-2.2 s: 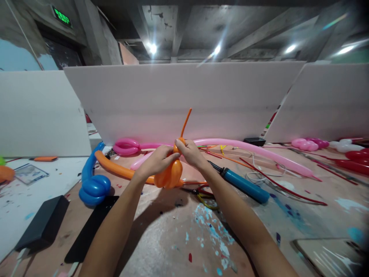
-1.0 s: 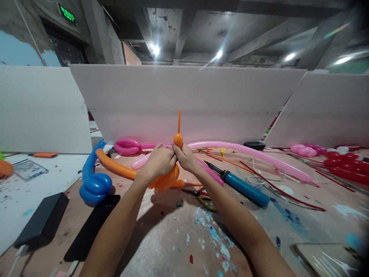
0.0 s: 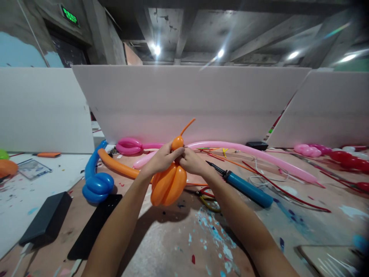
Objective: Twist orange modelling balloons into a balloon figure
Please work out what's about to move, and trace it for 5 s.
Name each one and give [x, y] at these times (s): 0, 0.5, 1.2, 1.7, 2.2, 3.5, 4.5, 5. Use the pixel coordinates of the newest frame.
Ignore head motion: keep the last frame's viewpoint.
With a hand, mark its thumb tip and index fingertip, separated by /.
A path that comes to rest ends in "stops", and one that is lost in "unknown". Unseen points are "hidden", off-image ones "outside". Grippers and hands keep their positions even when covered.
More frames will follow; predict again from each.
orange twisted balloon figure with thin tail: [170, 178] [175, 178] [174, 168] [183, 178] [176, 178] [175, 178] [176, 167] [175, 169]
left hand: [184, 148]/[183, 150] [182, 140]/[189, 148] [172, 136]/[176, 146] [186, 146]/[185, 164] [184, 148]/[183, 162] [182, 147]/[182, 157] [181, 144]/[175, 156] [180, 145]/[176, 157]
right hand: [176, 156]/[175, 161] [172, 151]/[176, 162] [175, 147]/[174, 151] [182, 140]/[176, 143] [180, 138]/[174, 136] [182, 136]/[175, 136] [182, 140]/[175, 140] [181, 141]/[173, 137]

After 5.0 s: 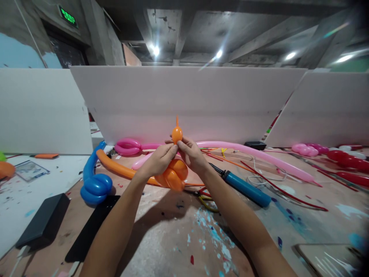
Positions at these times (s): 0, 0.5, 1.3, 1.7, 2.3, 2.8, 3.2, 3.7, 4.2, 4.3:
orange twisted balloon figure with thin tail: [174, 169] [174, 170] [176, 173] [174, 170] [175, 169] [174, 170] [172, 170] [168, 173] [174, 178] [175, 177]
left hand: [179, 145]/[174, 157] [180, 145]/[175, 155] [178, 144]/[173, 156] [178, 143]/[175, 153] [179, 143]/[172, 156] [178, 143]/[176, 152] [179, 144]/[176, 153] [180, 142]/[175, 154] [183, 154]/[185, 152] [184, 166]/[187, 155]
right hand: [179, 141]/[171, 137] [182, 141]/[175, 136] [181, 139]/[177, 131] [183, 137]/[175, 132] [179, 141]/[175, 140] [179, 138]/[174, 133] [182, 137]/[175, 135] [180, 138]/[176, 136] [191, 131]/[188, 129] [196, 129]/[194, 127]

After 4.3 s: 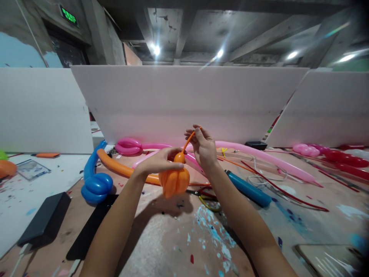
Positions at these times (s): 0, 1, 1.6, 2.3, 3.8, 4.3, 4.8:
orange twisted balloon figure with thin tail: [175, 177] [177, 168] [168, 169] [165, 172] [173, 169] stops
left hand: [184, 165]/[187, 154] [180, 150]/[183, 150] [180, 148]/[180, 151] [177, 149]/[179, 156] [180, 148]/[179, 152] [176, 147]/[177, 154] [176, 145]/[174, 156]
right hand: [196, 128]/[194, 126] [175, 146]/[172, 145] [179, 139]/[171, 138] [177, 140]/[175, 132] [182, 136]/[175, 137] [177, 140]/[173, 137] [174, 141]/[171, 140]

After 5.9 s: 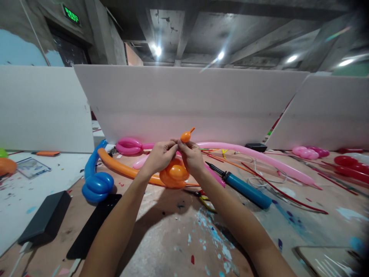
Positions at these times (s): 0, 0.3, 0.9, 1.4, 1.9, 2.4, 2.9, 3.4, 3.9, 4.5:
orange twisted balloon figure with thin tail: [175, 169] [173, 171] [171, 174] [174, 176] [174, 177] [173, 176] [171, 173] [174, 170] [173, 168] [173, 165]
left hand: [179, 146]/[174, 156] [179, 146]/[179, 152] [180, 145]/[181, 151] [180, 146]/[179, 155] [181, 146]/[183, 154] [180, 144]/[182, 148] [180, 143]/[180, 153] [183, 150]/[186, 152] [182, 152]/[184, 152] [181, 148]/[183, 149]
right hand: [179, 141]/[174, 140] [181, 138]/[177, 135] [182, 138]/[177, 136] [181, 140]/[179, 138] [182, 139]/[181, 140] [184, 137]/[180, 135] [181, 139]/[175, 139] [196, 130]/[192, 130] [199, 129]/[193, 129] [178, 145]/[175, 145]

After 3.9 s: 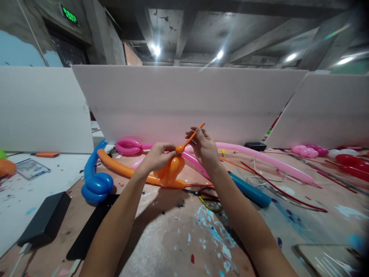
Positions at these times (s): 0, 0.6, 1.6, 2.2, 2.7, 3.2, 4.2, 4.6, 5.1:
orange twisted balloon figure with thin tail: [172, 168] [172, 165] [177, 153] [168, 155] [173, 156] [180, 148] [172, 141] [177, 139] [183, 147]
left hand: [181, 152]/[183, 152] [180, 148]/[182, 149] [179, 151]/[178, 135] [167, 135]/[160, 128] [168, 135]/[162, 128] [176, 144]/[175, 137] [168, 141]/[165, 136] [174, 143]/[170, 139] [175, 144]/[174, 147]
right hand: [197, 129]/[192, 129] [176, 145]/[174, 145] [181, 148]/[178, 142] [177, 153]/[171, 151] [178, 152]/[175, 141] [189, 135]/[186, 131] [179, 148]/[180, 142] [184, 145]/[184, 131] [192, 143]/[184, 131]

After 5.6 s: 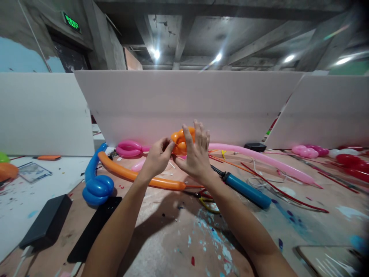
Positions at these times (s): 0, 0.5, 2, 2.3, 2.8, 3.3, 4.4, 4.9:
orange twisted balloon figure with thin tail: [183, 142] [188, 141] [175, 150] [177, 149] [174, 154] [174, 153] [176, 157] [179, 150]
right hand: [176, 152]/[183, 125] [183, 148]/[193, 128] [174, 149]/[179, 135] [177, 147]/[181, 131] [173, 153]/[174, 135] [174, 151]/[175, 134] [185, 138]/[179, 141] [197, 130]/[191, 136]

